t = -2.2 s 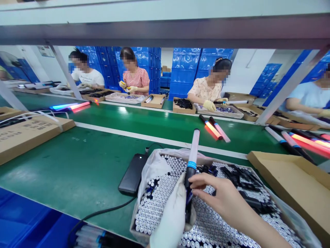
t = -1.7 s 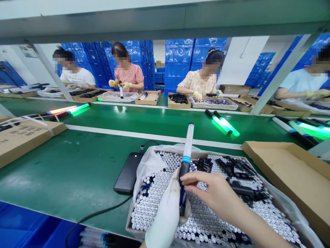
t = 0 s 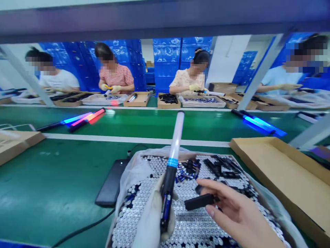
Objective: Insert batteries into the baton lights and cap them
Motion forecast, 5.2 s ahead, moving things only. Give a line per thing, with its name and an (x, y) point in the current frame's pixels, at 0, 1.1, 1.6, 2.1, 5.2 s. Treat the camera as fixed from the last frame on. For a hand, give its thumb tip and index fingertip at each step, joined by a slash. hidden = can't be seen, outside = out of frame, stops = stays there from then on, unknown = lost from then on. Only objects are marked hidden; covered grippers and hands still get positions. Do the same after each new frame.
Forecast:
black battery cover: hidden (303, 207) (270, 191) (165, 223) hidden
right hand: (206, 205)/(195, 186) (303, 209)/(290, 198) (274, 195)/(264, 173) (172, 222)/(167, 211) unknown

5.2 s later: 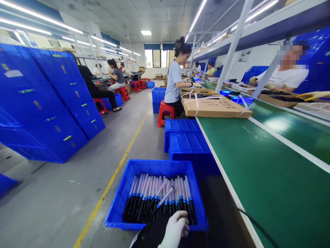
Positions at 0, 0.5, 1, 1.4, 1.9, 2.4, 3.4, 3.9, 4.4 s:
bunch of baton lights: (161, 196) (161, 196) (155, 200) (156, 204) (157, 199) (151, 180) (278, 163) (295, 174) (291, 175)
left hand: (189, 221)/(187, 216) (160, 205)/(163, 203) (143, 194)/(138, 191) (155, 195)/(148, 191) (157, 191)/(156, 186) (149, 172)/(149, 171) (308, 142)/(271, 131) (273, 146)/(273, 139) (275, 148)/(276, 142)

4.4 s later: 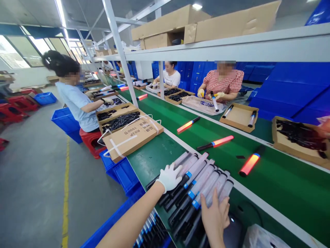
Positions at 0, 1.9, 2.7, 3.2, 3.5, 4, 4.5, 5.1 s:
bunch of baton lights: hidden outside outside outside outside (86, 236) (175, 175) (172, 174)
left hand: (182, 178)/(181, 166) outside outside outside outside outside/(80, 215) unknown
right hand: (205, 193)/(217, 190) (135, 244)/(138, 243) outside/(134, 245) outside outside (72, 240)/(92, 211) (176, 165)/(188, 165) (183, 159)/(188, 154)

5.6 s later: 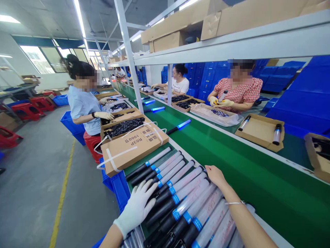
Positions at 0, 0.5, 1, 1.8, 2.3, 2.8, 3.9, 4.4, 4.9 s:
left hand: (152, 198)/(156, 185) (143, 204)/(140, 192) (144, 221)/(140, 206) outside outside outside unknown
right hand: (202, 165)/(204, 168) (220, 174)/(214, 174) (234, 182)/(226, 181) outside unknown

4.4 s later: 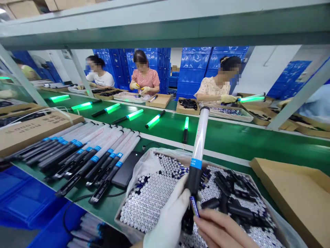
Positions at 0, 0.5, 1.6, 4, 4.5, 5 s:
baton light with black handle: (196, 165) (181, 168) (161, 158) hidden (180, 165) (205, 165)
left hand: (187, 190)/(189, 175) (181, 197)/(181, 176) (161, 179)/(167, 174) unknown

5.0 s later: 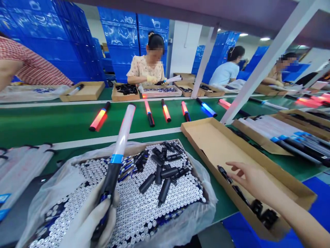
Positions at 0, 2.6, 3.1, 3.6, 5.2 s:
baton light with black handle: hidden outside outside outside (54, 186)
left hand: (118, 203)/(103, 183) outside outside outside (45, 243)/(78, 196)

